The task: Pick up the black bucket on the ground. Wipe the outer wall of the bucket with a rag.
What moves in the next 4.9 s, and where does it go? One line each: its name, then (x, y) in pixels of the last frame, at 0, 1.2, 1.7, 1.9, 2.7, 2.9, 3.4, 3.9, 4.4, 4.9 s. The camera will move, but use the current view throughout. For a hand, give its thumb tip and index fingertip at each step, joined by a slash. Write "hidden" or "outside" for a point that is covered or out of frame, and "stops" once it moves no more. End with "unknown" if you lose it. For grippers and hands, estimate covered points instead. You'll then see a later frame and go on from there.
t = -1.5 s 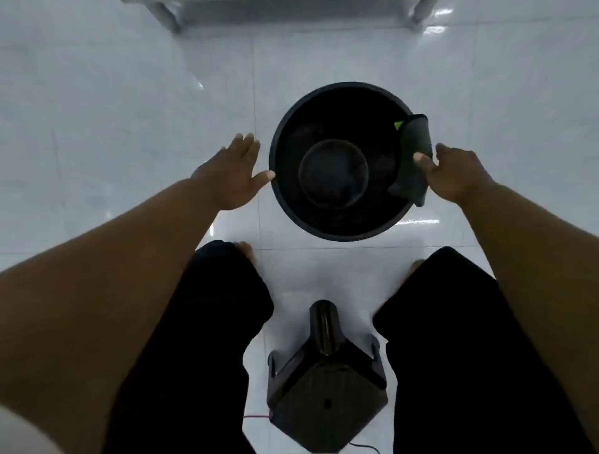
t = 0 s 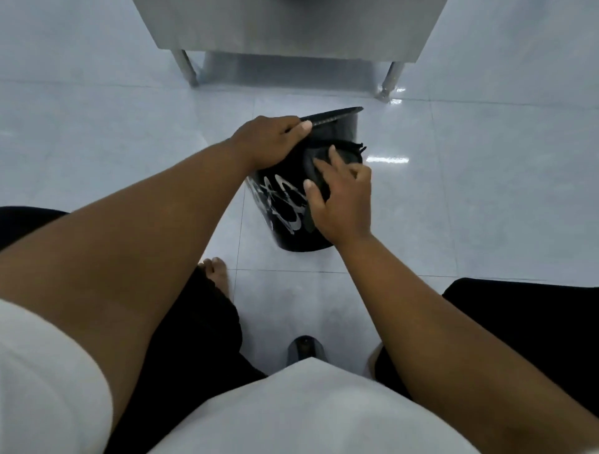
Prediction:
black plastic bucket: (299, 183) (303, 163) (296, 162) (287, 163) (292, 167) (285, 167) (287, 170) (284, 173) (287, 180) (282, 176)
dark gray rag with green trim: (329, 173) (316, 189) (321, 151) (297, 186) (304, 207) (324, 200) (308, 203) (307, 154) (335, 187) (314, 208)
left hand: (309, 122)/(304, 137) (304, 102)/(272, 129) (294, 102)/(274, 129) (319, 101)/(300, 117) (315, 106)/(290, 128) (308, 105)/(284, 129) (310, 103)/(294, 132) (308, 107)/(292, 133) (307, 117)/(301, 139) (294, 112)/(290, 138)
right hand: (310, 184)/(315, 167) (288, 205)/(314, 169) (297, 153)/(334, 129) (267, 208)/(282, 168) (272, 226)/(285, 189) (307, 200)/(334, 176) (278, 222)/(294, 183) (278, 158)/(315, 129) (344, 153)/(339, 159) (290, 219)/(314, 183)

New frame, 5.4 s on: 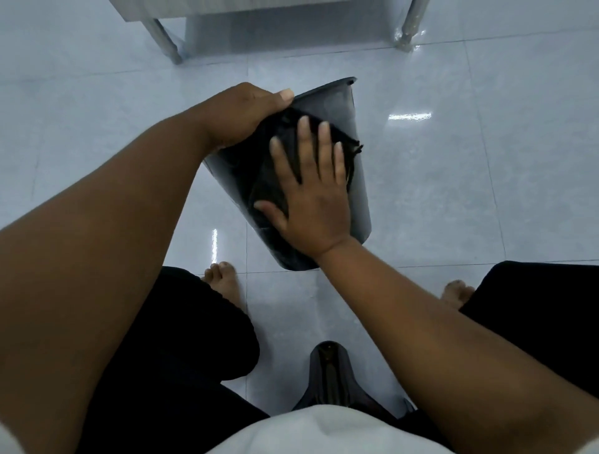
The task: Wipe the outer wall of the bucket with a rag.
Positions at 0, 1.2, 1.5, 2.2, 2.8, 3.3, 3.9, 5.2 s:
black plastic bucket: (292, 173) (300, 166) (303, 174) (305, 173) (301, 172) (302, 165) (304, 162) (294, 182)
dark gray rag with green trim: (304, 164) (281, 186) (351, 144) (325, 142) (321, 159) (368, 201) (306, 176) (320, 151)
left hand: (291, 94)/(281, 133) (299, 80)/(298, 121) (301, 79)/(295, 132) (310, 79)/(284, 120) (304, 82)/(280, 125) (291, 82)/(282, 119) (297, 73)/(286, 112) (301, 99)/(261, 132)
right hand: (259, 193)/(281, 136) (268, 216)/(252, 168) (351, 116)/(368, 103) (278, 143)/(347, 104) (282, 168)/(329, 127) (376, 165)/(367, 166) (271, 203)/(278, 142) (280, 155)/(338, 114)

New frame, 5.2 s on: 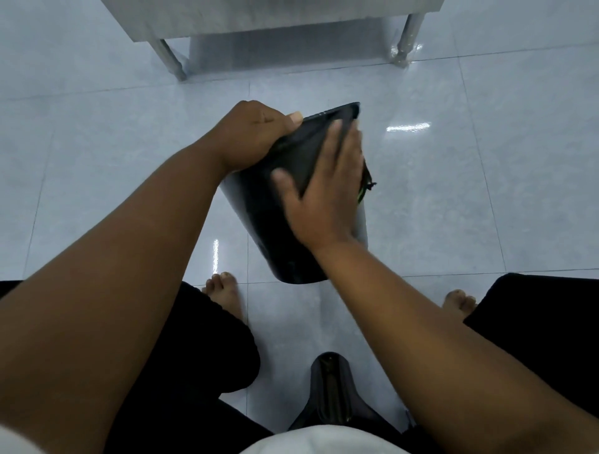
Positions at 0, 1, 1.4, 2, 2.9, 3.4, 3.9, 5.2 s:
black plastic bucket: (295, 194) (296, 188) (298, 194) (290, 192) (299, 175) (301, 179) (298, 190) (298, 191)
dark gray rag with green trim: (320, 164) (302, 201) (351, 178) (348, 211) (358, 194) (304, 208) (322, 158) (352, 172)
left hand: (301, 116)/(263, 146) (290, 102)/(278, 145) (295, 108)/(289, 145) (281, 109)/(266, 145) (279, 107)/(284, 138) (304, 80)/(272, 120) (314, 96)/(282, 133) (294, 116)/(279, 146)
right hand: (281, 168)/(336, 129) (267, 227)/(274, 176) (356, 143)/(360, 150) (329, 203)/(364, 172) (356, 162)/(372, 155) (273, 234)/(294, 178) (286, 158)/(335, 122) (353, 144)/(365, 140)

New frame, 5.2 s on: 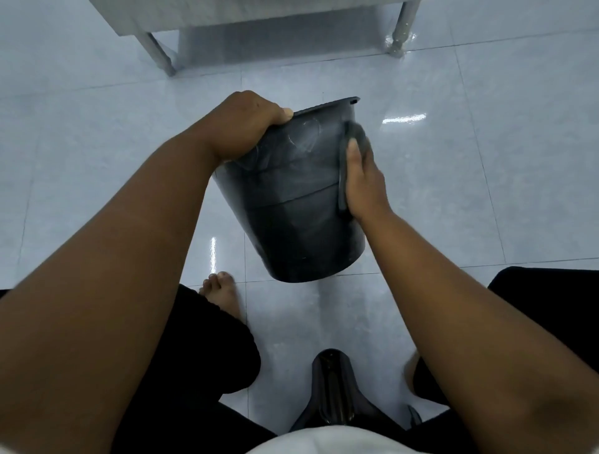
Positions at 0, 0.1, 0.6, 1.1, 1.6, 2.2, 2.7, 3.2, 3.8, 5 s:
black plastic bucket: (294, 189) (295, 191) (286, 181) (294, 166) (299, 181) (312, 182) (303, 183) (293, 178) (296, 179) (321, 168)
dark gray rag with green trim: (349, 168) (335, 150) (341, 212) (293, 207) (354, 186) (304, 185) (346, 151) (345, 213) (315, 199) (373, 184)
left hand: (288, 111)/(274, 143) (291, 113)/(271, 142) (266, 100)/(259, 134) (278, 96)/(282, 121) (295, 94)/(277, 148) (320, 86)/(313, 133) (311, 88)/(306, 138) (287, 91)/(290, 128) (285, 93)/(279, 139) (309, 87)/(300, 131)
right hand: (350, 139)/(362, 135) (316, 122)/(357, 104) (315, 221)/(351, 173) (269, 243)/(260, 190) (356, 160)/(367, 151) (269, 211)/(275, 156) (334, 125)/(363, 103) (324, 216)/(359, 169) (282, 227)/(310, 164) (386, 152)/(389, 142)

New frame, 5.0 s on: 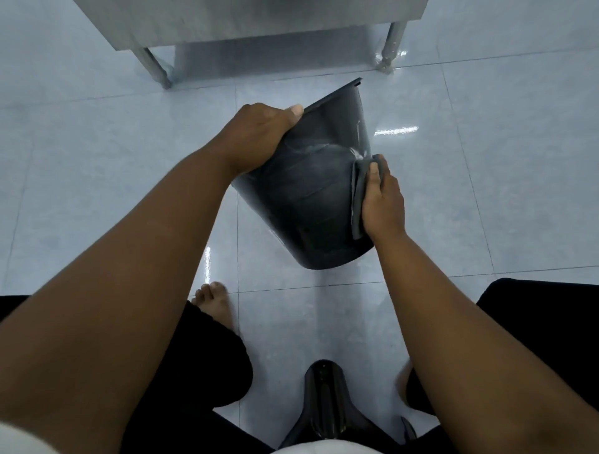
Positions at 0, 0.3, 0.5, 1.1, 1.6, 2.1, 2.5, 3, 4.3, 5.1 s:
black plastic bucket: (311, 180) (309, 181) (298, 180) (300, 190) (301, 194) (288, 180) (295, 190) (294, 188) (297, 191) (309, 194)
dark gray rag with green trim: (363, 195) (314, 155) (325, 192) (313, 173) (357, 153) (321, 221) (334, 164) (343, 187) (342, 170) (346, 151)
left hand: (299, 103)/(291, 144) (295, 106)/(277, 148) (289, 105)/(280, 143) (304, 107)/(284, 148) (310, 118)/(298, 160) (279, 96)/(280, 128) (305, 111)/(299, 150) (291, 114)/(292, 146) (295, 109)/(279, 146) (288, 134)/(286, 160)
right hand: (375, 164)/(378, 155) (261, 185)/(313, 115) (301, 198)/(344, 145) (260, 193)/(317, 135) (370, 110)/(363, 120) (286, 240)/(327, 182) (301, 142)/(357, 120) (330, 165)/(363, 141) (346, 134)/(366, 132) (336, 122)/(367, 98)

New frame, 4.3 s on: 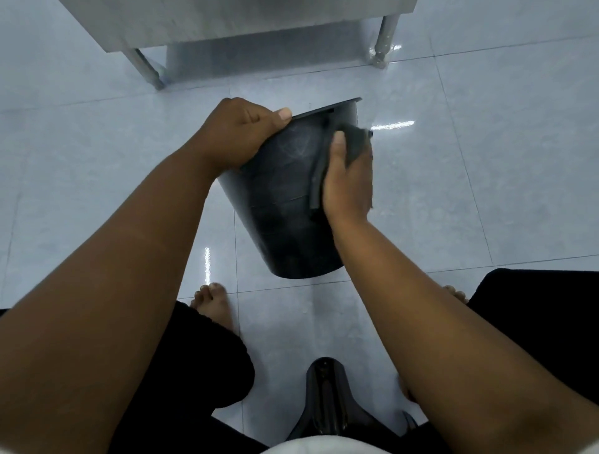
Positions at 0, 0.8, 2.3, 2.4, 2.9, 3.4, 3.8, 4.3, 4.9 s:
black plastic bucket: (292, 189) (304, 192) (297, 191) (296, 189) (299, 192) (301, 188) (300, 198) (283, 185) (276, 186)
dark gray rag with green trim: (337, 167) (340, 147) (355, 191) (347, 189) (359, 233) (304, 192) (349, 147) (334, 216) (281, 237)
left hand: (287, 106)/(273, 144) (280, 132)/(280, 158) (291, 104)/(265, 142) (290, 102)/(265, 143) (299, 107)/(271, 143) (300, 98)/(288, 144) (312, 109)/(291, 155) (262, 105)/(268, 142) (281, 83)/(262, 131)
right hand: (340, 131)/(360, 128) (329, 119)/(360, 93) (359, 159)/(361, 163) (348, 164)/(361, 159) (353, 214)/(369, 192) (259, 216)/(284, 157) (347, 118)/(361, 112) (321, 209)/(354, 173) (256, 265)/(256, 210)

